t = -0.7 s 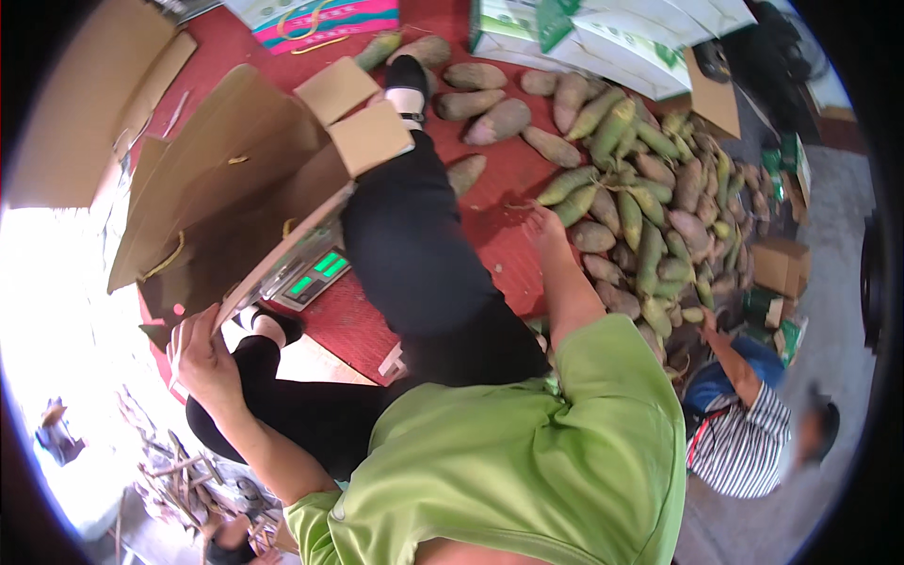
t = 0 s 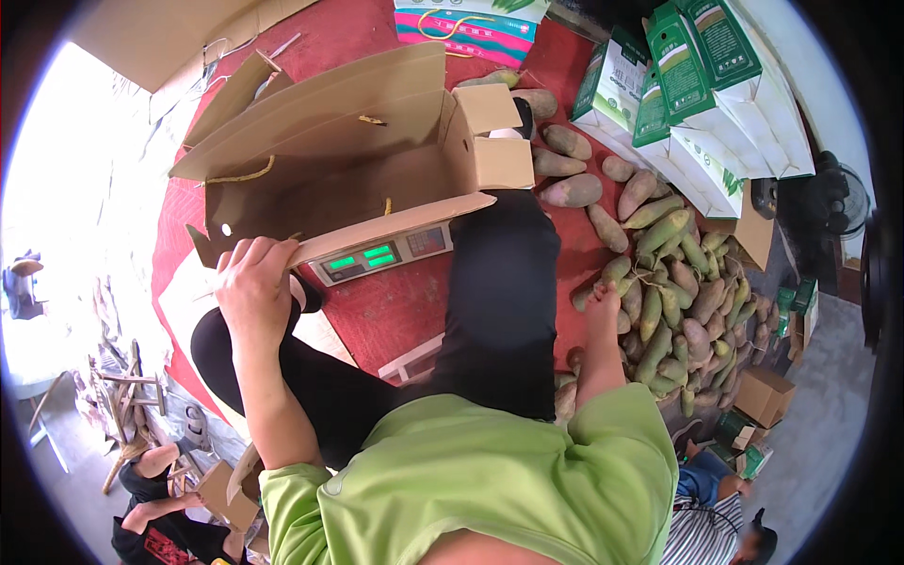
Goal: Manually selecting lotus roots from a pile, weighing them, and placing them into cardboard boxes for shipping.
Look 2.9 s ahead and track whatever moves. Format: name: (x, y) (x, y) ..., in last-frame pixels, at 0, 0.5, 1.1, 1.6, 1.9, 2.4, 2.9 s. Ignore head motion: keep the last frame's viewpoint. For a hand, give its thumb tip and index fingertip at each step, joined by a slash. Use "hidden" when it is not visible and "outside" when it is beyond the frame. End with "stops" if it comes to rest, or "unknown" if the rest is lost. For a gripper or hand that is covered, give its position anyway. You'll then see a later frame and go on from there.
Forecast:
long green lotus root: (614, 273) (654, 221) (369, 172) hidden hidden hidden (396, 196)
short green lotus root: (585, 295) (585, 295) (585, 295) (585, 295) (585, 295) (585, 295) (595, 265)
open cardboard box with yellow rope handles: (346, 169) (327, 171) (320, 176) (325, 168) (354, 166) (356, 158) (352, 169)
right hand: (612, 280)/(606, 284) (672, 273)/(666, 284) (396, 142)/(423, 145) (355, 172)/(349, 164) (572, 131)/(560, 112) (581, 275)/(589, 276) (580, 267)/(585, 277)

